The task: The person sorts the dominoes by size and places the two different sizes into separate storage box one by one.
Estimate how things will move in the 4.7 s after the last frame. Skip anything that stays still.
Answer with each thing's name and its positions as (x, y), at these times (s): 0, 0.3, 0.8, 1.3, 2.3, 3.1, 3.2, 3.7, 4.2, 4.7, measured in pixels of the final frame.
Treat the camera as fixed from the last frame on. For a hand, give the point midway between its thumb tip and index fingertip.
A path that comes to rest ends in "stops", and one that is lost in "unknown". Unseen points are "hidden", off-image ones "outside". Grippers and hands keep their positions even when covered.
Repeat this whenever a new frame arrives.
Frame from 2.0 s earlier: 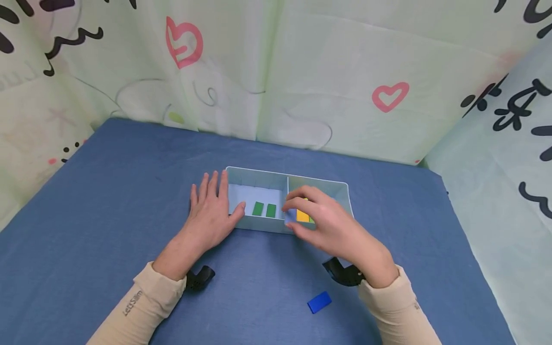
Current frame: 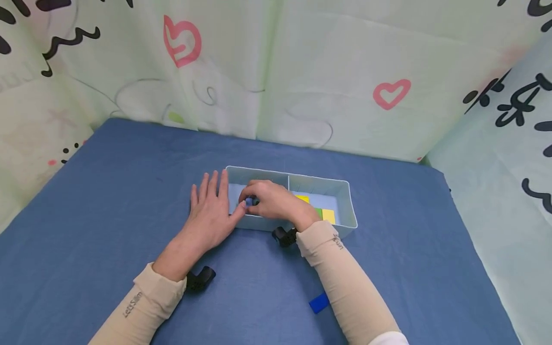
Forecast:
right hand: (250, 207) (249, 207) (251, 209) (257, 199) (298, 228) (309, 267) (306, 272) (306, 294) (311, 294) (304, 276)

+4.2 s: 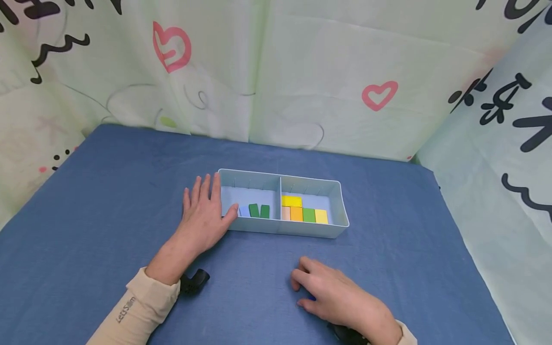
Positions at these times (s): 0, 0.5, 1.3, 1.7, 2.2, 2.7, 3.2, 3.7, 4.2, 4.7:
dark blue domino: hidden hidden (303, 275) (300, 269) (289, 244) (270, 208) (251, 198) (237, 198) (236, 203) (242, 207)
right hand: (304, 294) (297, 276) (304, 273) (301, 267) (291, 245) (273, 211) (256, 202) (242, 203) (237, 209) (245, 211)

